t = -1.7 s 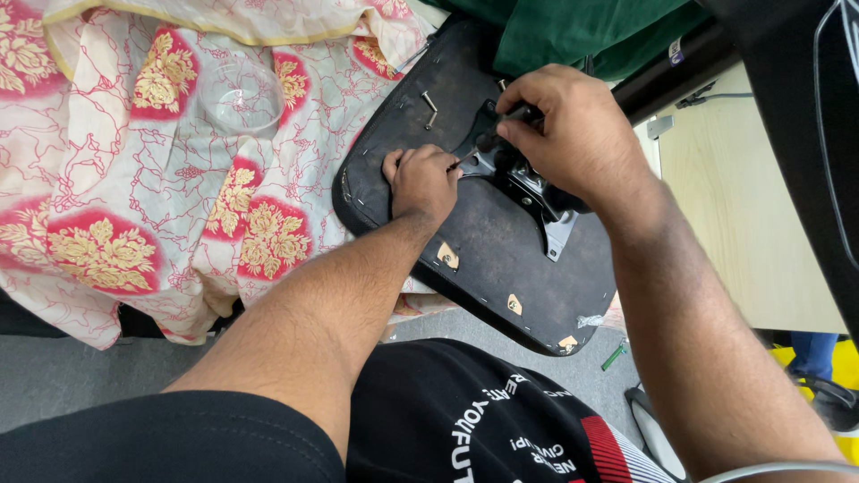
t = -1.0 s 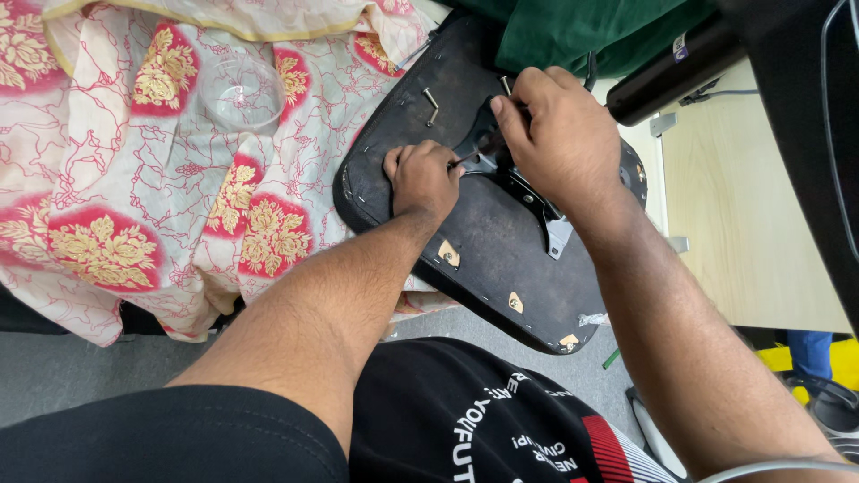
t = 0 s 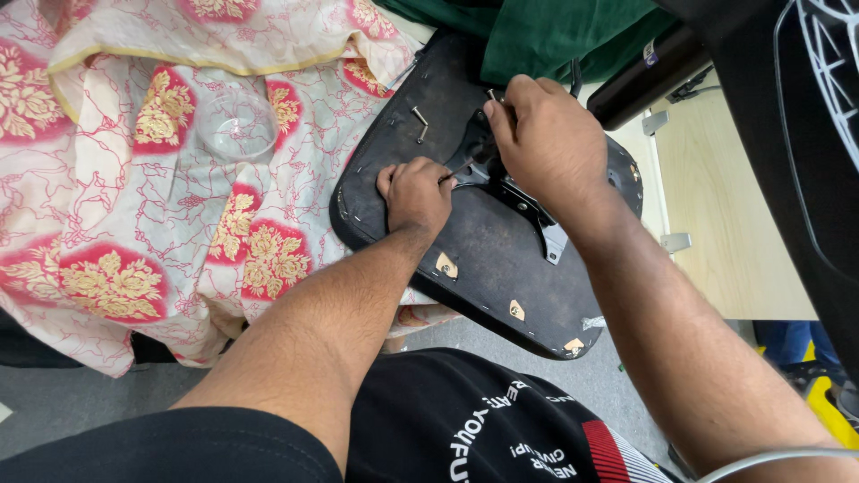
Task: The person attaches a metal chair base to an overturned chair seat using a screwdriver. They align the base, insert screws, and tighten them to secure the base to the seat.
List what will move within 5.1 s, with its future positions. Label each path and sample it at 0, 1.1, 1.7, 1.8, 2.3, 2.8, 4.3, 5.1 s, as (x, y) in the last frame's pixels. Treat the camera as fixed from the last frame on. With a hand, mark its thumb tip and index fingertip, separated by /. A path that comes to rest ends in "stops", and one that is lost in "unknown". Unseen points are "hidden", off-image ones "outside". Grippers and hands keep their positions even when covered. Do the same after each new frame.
black-handled screwdriver: (485, 152) (477, 151) (476, 157) (480, 154) (485, 152) (480, 152) (473, 164) (478, 155)
right hand: (491, 109)/(516, 111) (471, 147)/(492, 114) (486, 158)/(487, 135) (481, 136)/(500, 120) (499, 132)/(510, 117) (483, 140)/(495, 114) (478, 127)/(503, 137) (489, 152)/(489, 134)

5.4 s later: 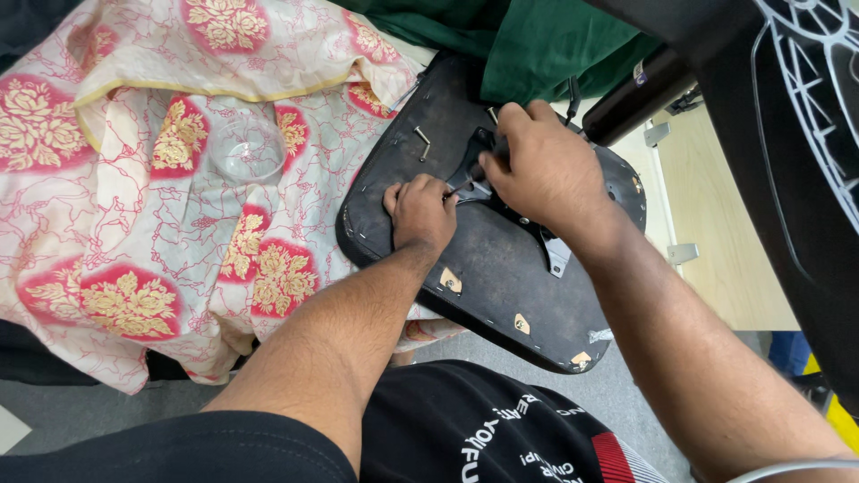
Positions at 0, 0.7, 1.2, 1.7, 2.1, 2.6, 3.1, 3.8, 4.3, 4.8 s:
right hand: (491, 159)/(511, 134) (493, 170)/(498, 151) (489, 174)/(489, 158) (498, 177)/(498, 156) (502, 165)/(500, 134) (489, 161)/(490, 140) (497, 150)/(501, 131) (499, 135)/(526, 141) (499, 135)/(521, 133) (489, 132)/(518, 132)

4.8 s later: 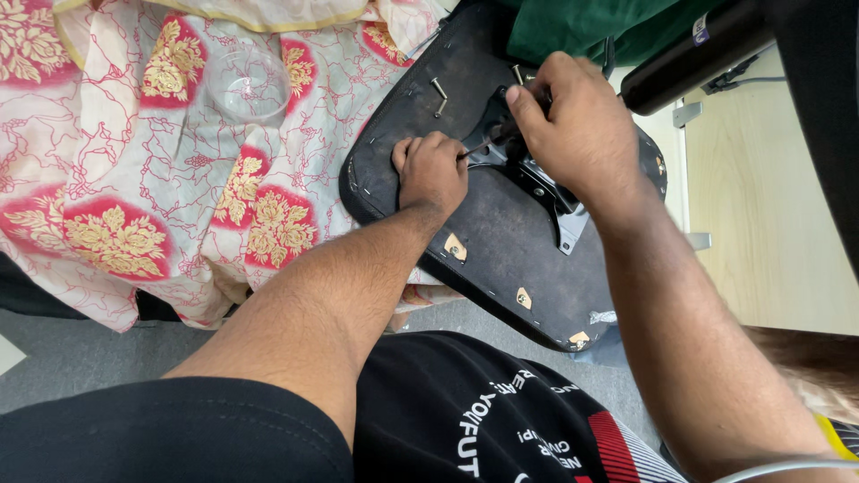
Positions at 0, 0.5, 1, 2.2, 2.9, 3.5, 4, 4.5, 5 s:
black-handled screwdriver: (499, 133) (503, 134) (510, 131) (506, 138) (519, 129) (516, 124) (517, 130) (528, 131) (528, 129)
right hand: (513, 89)/(543, 93) (519, 121)/(541, 84) (530, 124)/(544, 85) (525, 82)/(543, 101) (541, 124)/(557, 84) (535, 111)/(538, 89) (527, 124)/(529, 104) (534, 115)/(541, 100) (538, 114)/(545, 94)

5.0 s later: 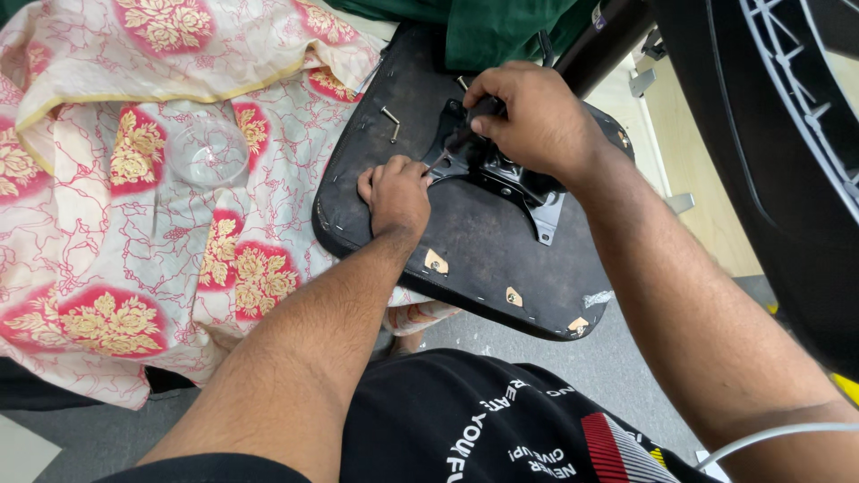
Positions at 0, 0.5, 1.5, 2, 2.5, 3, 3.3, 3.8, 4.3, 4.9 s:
black-handled screwdriver: (463, 138) (456, 138) (449, 136) (449, 137) (450, 139) (453, 139) (454, 141) (453, 139) (450, 140) (440, 138)
right hand: (468, 122)/(471, 102) (453, 118)/(459, 101) (457, 118)/(459, 90) (445, 113)/(461, 93) (453, 128)/(458, 106) (457, 111)/(470, 93) (459, 125)/(476, 88) (454, 134)/(468, 91) (463, 139)/(465, 98) (441, 134)/(436, 98)

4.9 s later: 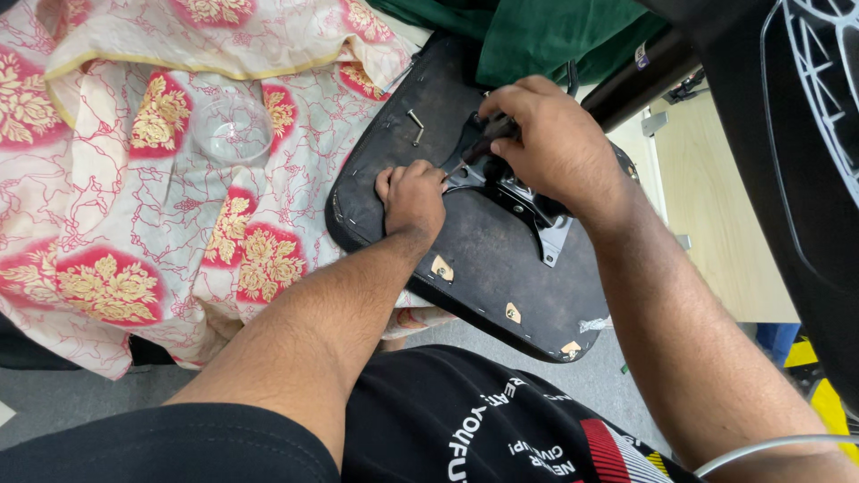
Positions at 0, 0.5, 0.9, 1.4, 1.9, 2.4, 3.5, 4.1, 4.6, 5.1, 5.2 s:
black-handled screwdriver: (481, 148) (484, 151) (493, 159) (482, 161) (484, 158) (489, 160) (529, 142) (566, 140) (574, 152) (553, 148) (549, 150)
left hand: (442, 186)/(444, 179) (444, 183)/(445, 178) (446, 187)/(446, 182) (445, 183)/(446, 181) (444, 184)/(445, 181) (446, 183)/(447, 178) (441, 174)/(457, 162) (523, 87)/(523, 83) (514, 53)/(501, 56) (490, 87)/(486, 91) (492, 85)/(490, 87)
right hand: (483, 144)/(483, 109) (493, 144)/(493, 122) (502, 147)/(515, 119) (490, 144)/(511, 125) (497, 129)/(523, 129) (493, 130)/(520, 129) (542, 138)/(558, 121) (577, 139)/(600, 119) (584, 151)/(602, 137) (565, 146)/(585, 133) (562, 151)/(583, 134)

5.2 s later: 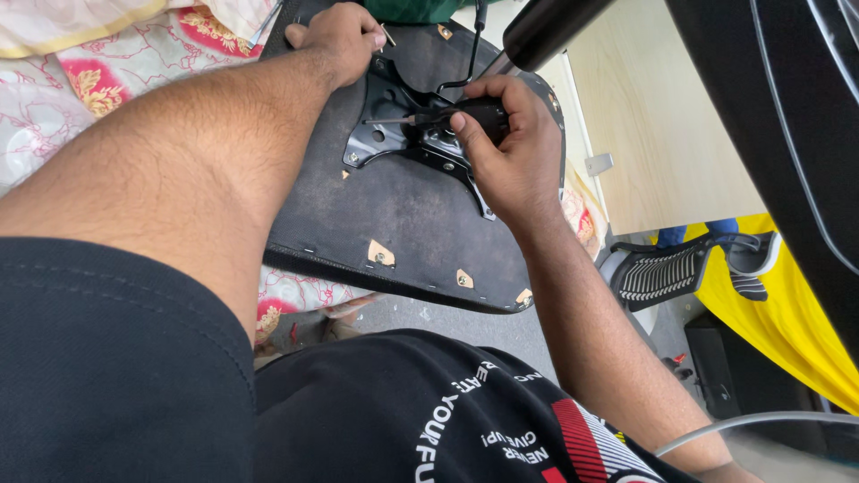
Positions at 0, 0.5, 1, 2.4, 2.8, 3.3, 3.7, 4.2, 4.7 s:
black-handled screwdriver: (442, 118) (456, 117) (491, 173) (470, 162) (475, 167) (450, 165) (438, 48) (441, 21) (443, 15)
left hand: (383, 39)/(382, 42) (386, 48)/(383, 45) (384, 52)/(383, 47) (390, 57)/(385, 57) (393, 59)/(384, 60) (389, 68)/(384, 71) (391, 74)/(392, 66) stops
right hand: (455, 117)/(475, 96) (465, 112)/(494, 86) (492, 87)/(517, 104) (483, 76)/(480, 77) (487, 76)/(484, 76) (457, 157)/(494, 104) (446, 30)/outside outside outside

